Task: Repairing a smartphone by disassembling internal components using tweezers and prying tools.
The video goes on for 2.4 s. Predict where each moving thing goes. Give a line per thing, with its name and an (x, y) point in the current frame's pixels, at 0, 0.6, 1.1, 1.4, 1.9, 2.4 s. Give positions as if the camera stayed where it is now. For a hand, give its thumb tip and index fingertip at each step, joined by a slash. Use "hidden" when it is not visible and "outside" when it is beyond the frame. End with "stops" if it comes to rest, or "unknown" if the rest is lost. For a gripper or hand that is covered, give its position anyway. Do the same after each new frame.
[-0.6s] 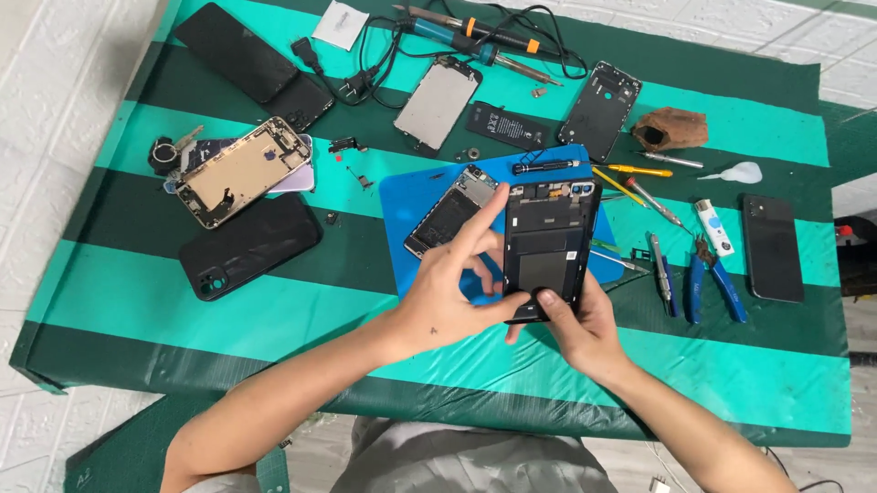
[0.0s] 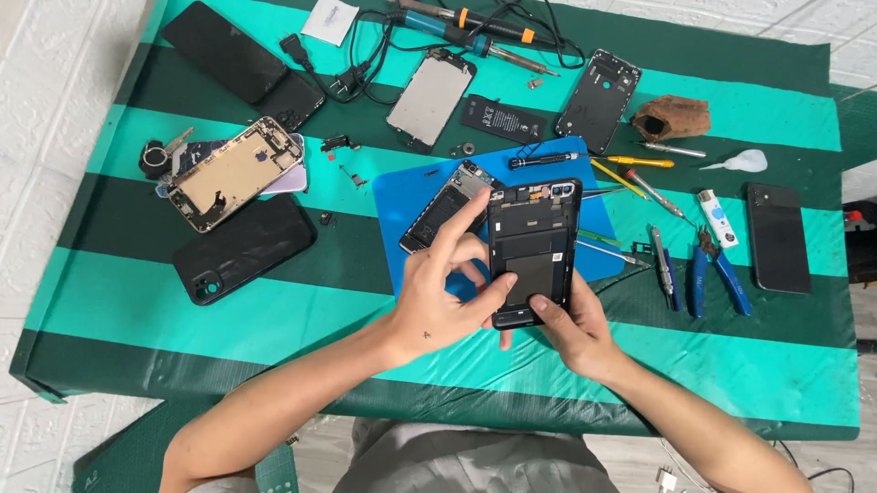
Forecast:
left hand: (505, 279)/(483, 191) (516, 295)/(478, 189) (509, 285)/(477, 191) (492, 271)/(486, 191) (479, 289)/(484, 185) (486, 294)/(490, 186)
right hand: (522, 298)/(512, 278) (541, 327)/(521, 272) (542, 328)/(520, 272) (536, 322)/(516, 277) stops

